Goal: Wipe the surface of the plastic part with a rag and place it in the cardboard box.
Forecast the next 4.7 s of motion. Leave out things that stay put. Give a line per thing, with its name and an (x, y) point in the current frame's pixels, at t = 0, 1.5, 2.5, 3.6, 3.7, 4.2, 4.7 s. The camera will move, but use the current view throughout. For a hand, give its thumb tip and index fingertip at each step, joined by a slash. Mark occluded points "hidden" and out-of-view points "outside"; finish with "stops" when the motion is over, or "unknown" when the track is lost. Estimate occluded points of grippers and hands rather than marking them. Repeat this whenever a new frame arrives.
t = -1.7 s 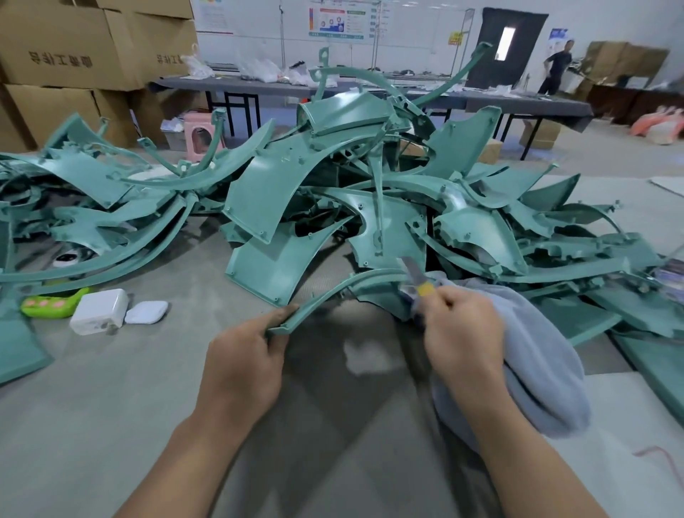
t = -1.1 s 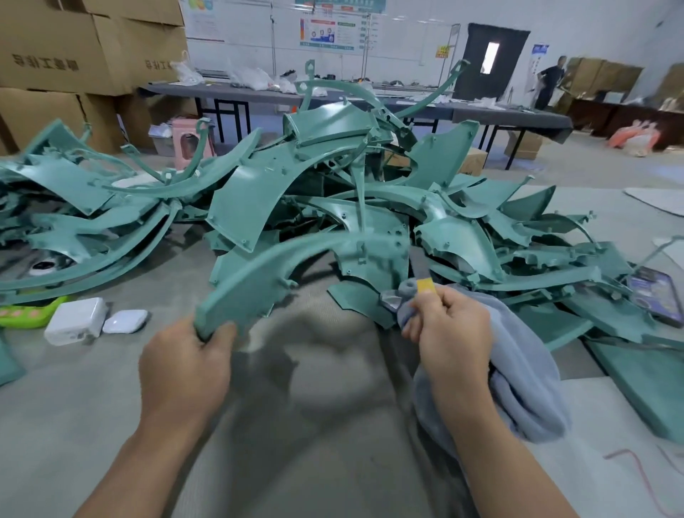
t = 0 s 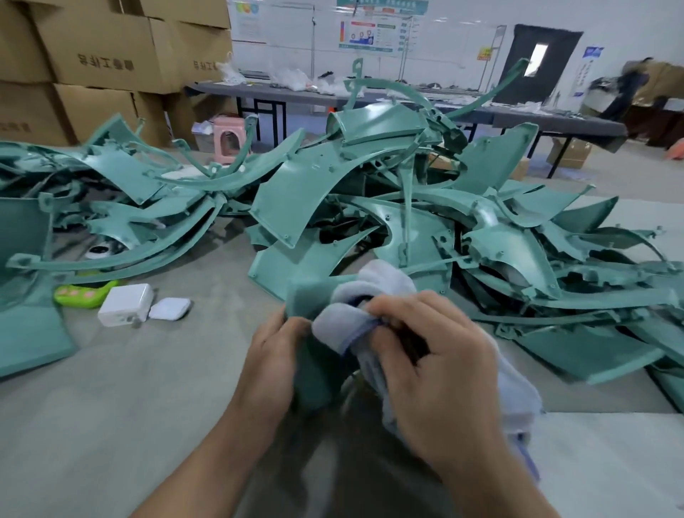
green curved plastic part: (315, 342) (317, 365) (333, 334) (335, 321) (325, 319) (287, 324) (329, 344)
gray-blue rag: (427, 352) (428, 352) (407, 373) (455, 363) (461, 360) (474, 364) (458, 361)
left hand: (307, 321)/(325, 320) (304, 297)/(329, 322) (330, 355)/(346, 354) (319, 337)/(334, 314) (309, 321)/(321, 298) (252, 291)/(252, 290) (302, 310)/(309, 326)
right hand: (373, 326)/(359, 310) (326, 317)/(328, 265) (406, 314)/(386, 290) (487, 310)/(482, 315) (500, 311)/(493, 311) (505, 317)/(495, 302) (471, 308)/(464, 302)

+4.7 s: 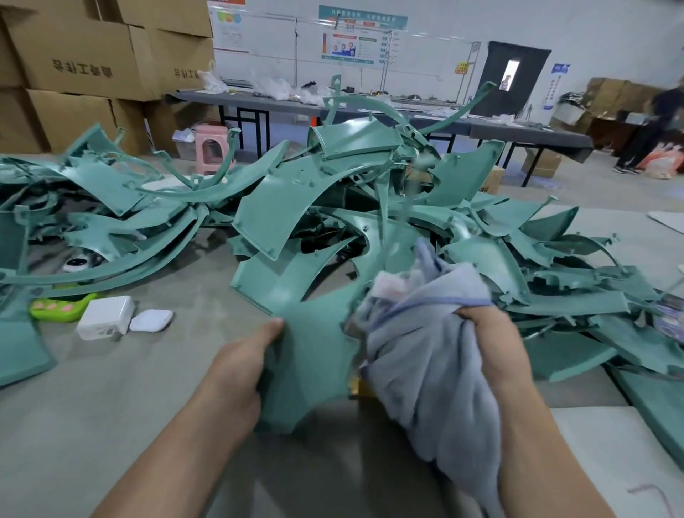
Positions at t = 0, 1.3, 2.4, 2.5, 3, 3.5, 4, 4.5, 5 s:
green curved plastic part: (310, 350) (302, 333) (278, 333) (276, 333) (299, 333) (311, 329) (308, 339) (301, 338) (409, 339)
gray-blue rag: (430, 363) (383, 369) (351, 365) (342, 386) (368, 352) (370, 415) (436, 404) (509, 390) (509, 390)
left hand: (283, 319)/(291, 334) (295, 337)/(299, 320) (312, 348)/(307, 342) (307, 352)/(296, 357) (312, 348)/(306, 353) (305, 349)/(304, 342) (309, 350)/(302, 338) (252, 301)/(286, 317) (413, 429)/(422, 337)
right hand: (442, 313)/(435, 307) (415, 312)/(394, 296) (347, 320)/(325, 283) (328, 335)/(309, 305) (374, 273)/(354, 241) (373, 363)/(364, 362) (482, 341)/(464, 325) (346, 351)/(331, 349) (418, 364)/(411, 336)

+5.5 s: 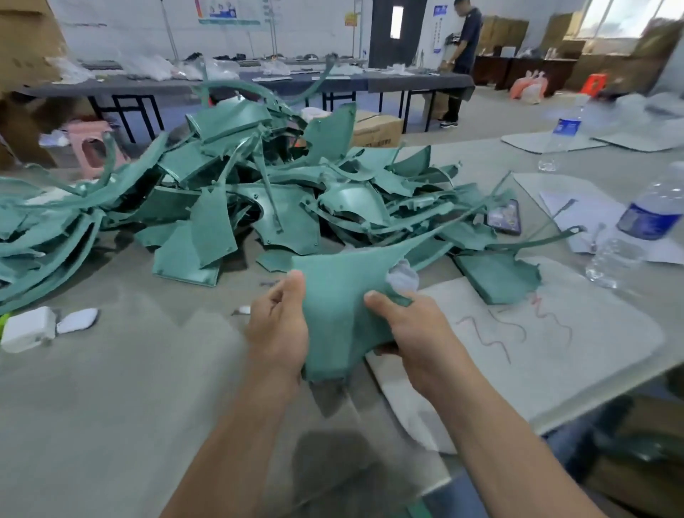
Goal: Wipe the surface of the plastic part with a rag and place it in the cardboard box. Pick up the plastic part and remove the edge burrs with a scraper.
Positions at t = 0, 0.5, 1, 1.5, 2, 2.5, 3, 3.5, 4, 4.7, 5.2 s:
green curved plastic part: (342, 304) outside outside outside hidden hidden hidden hidden hidden hidden hidden
gray-blue rag: (402, 278) (402, 278) (402, 278) (402, 278) (402, 278) (402, 278) (402, 278) (402, 278) (402, 278) (378, 277) (406, 282)
green curved plastic part: (212, 226) (212, 226) (212, 226) (212, 226) (212, 226) (212, 226) (201, 233) (197, 240) (169, 238) (182, 206) (113, 270)
left hand: (300, 272)/(319, 296) outside outside outside (411, 263)/(396, 308) (161, 279)/(125, 252) (177, 265)/(198, 267) (180, 272)/(199, 272) (157, 267)/(170, 255) (181, 239)/(190, 228) (93, 306)/(104, 285)
right hand: (366, 296)/(364, 298) outside outside outside (384, 288)/(390, 305) (227, 260)/(232, 253) (215, 264)/(206, 273) (205, 277)/(201, 285) (267, 280)/(275, 277) (293, 295)/(304, 290) (337, 245)/(340, 244)

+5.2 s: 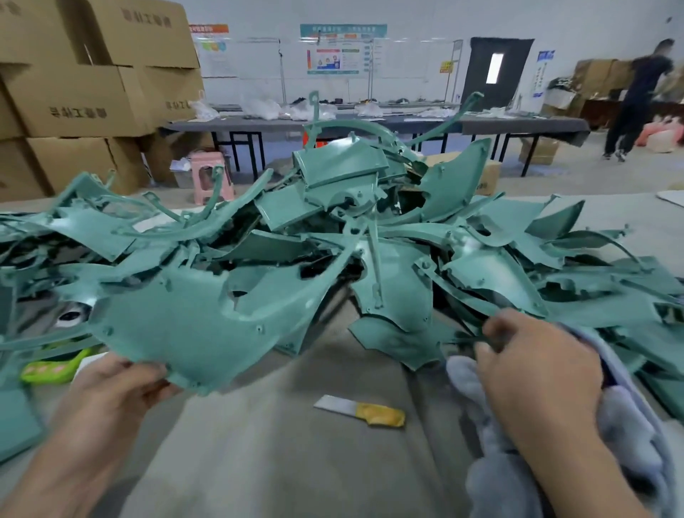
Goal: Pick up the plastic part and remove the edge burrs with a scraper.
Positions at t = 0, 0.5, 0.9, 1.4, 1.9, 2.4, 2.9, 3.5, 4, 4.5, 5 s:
yellow-handled scraper: (361, 411) (360, 413) (376, 375) (370, 347) (439, 313) (395, 331) (383, 339) (338, 368) (310, 390) (345, 358) (361, 346)
gray-blue rag: (593, 427) (538, 437) stops
green curved plastic part: (192, 326) (222, 361) (247, 393) (253, 395) (296, 372) (302, 372) (248, 340) (258, 346) (260, 348) (269, 346) (296, 356)
left hand: (164, 367)/(180, 346) (181, 368)/(179, 387) (223, 405)/(249, 384) (213, 412)/(234, 392) (283, 401)/(287, 355) (259, 401)/(283, 368) (206, 394)/(229, 340) (223, 417)/(250, 359) (225, 411)/(252, 358) (226, 398)/(254, 349) (262, 393)/(282, 359)
right hand: (472, 339)/(477, 337) (366, 408)/(375, 407) (377, 381)/(391, 395) (381, 359)/(383, 364) (441, 329)/(441, 340) (392, 346)/(394, 358) (380, 356)/(382, 368) (337, 384)/(337, 415) (315, 406)/(315, 439) (345, 378)/(342, 417) (356, 367)/(371, 405)

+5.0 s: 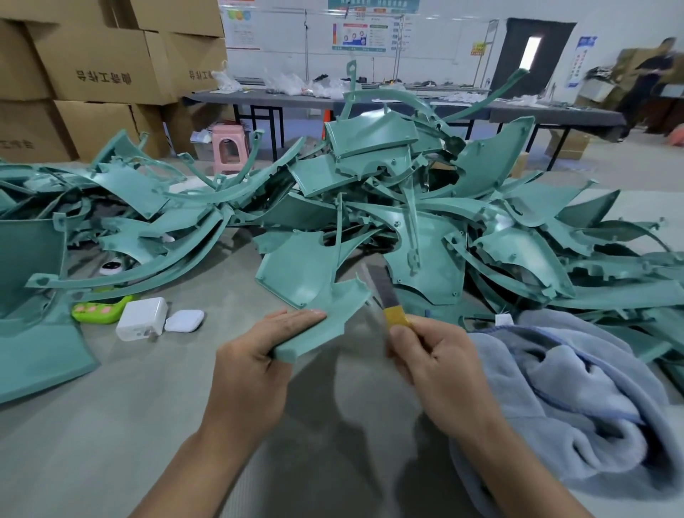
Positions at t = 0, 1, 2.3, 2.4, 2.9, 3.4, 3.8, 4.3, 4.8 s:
yellow-handled scraper: (392, 308) (420, 293) (361, 344) (362, 346) (374, 338) (385, 343) (381, 360) (398, 327) (404, 332)
green curved plastic part: (326, 315) (254, 305) (286, 322) (289, 318) (300, 323) (323, 348) (319, 354) (320, 346) (318, 347)
left hand: (294, 345)/(318, 313) (244, 340)/(242, 276) (275, 331)/(297, 332) (278, 330)/(301, 333) (281, 334)/(308, 337) (302, 358)/(321, 355) (289, 372)/(315, 358) (295, 359)/(315, 351) (288, 352)/(312, 354)
right hand: (387, 326)/(399, 361) (405, 313)/(396, 342) (366, 359)/(383, 387) (367, 358)/(388, 388) (380, 348)/(404, 380) (390, 354)/(414, 385) (389, 369)/(413, 395) (404, 337)/(422, 371) (412, 336)/(436, 372)

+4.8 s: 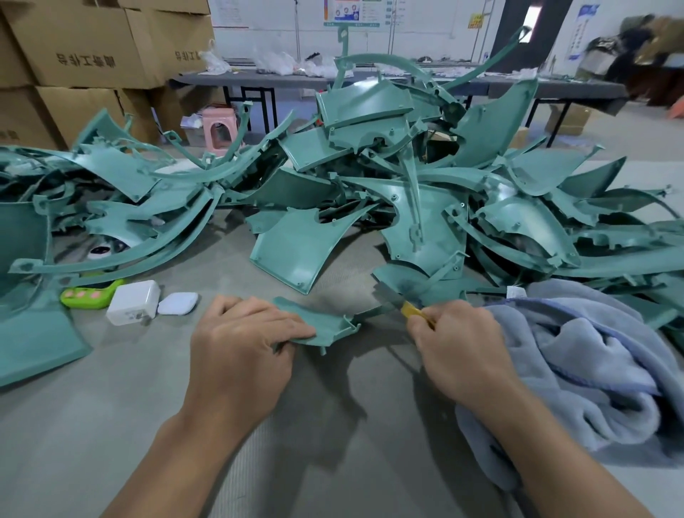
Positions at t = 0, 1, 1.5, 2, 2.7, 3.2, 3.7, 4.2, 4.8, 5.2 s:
yellow-handled scraper: (404, 307) (452, 275) (459, 263) (411, 280) (368, 323) (367, 300) (434, 263) (446, 271) (452, 281) (445, 288)
green curved plastic part: (315, 324) (313, 321) (309, 318) (329, 318) (319, 338) (326, 329) (252, 291) (303, 303) (301, 299) (308, 308)
left hand: (284, 330)/(309, 331) (284, 336)/(307, 327) (281, 324)/(301, 318) (303, 305)/(311, 290) (299, 314)/(306, 284) (326, 394)/(339, 280) (252, 310)/(239, 277) (299, 315)/(315, 290) (290, 318)/(309, 309) (298, 324)/(321, 295)
right hand: (412, 310)/(437, 345) (464, 284)/(467, 312) (470, 274)/(486, 311) (408, 302)/(392, 316) (363, 334)/(349, 332) (367, 318)/(348, 318) (433, 274)/(419, 285) (447, 280)/(428, 310) (460, 286)/(449, 317) (458, 292)/(453, 320)

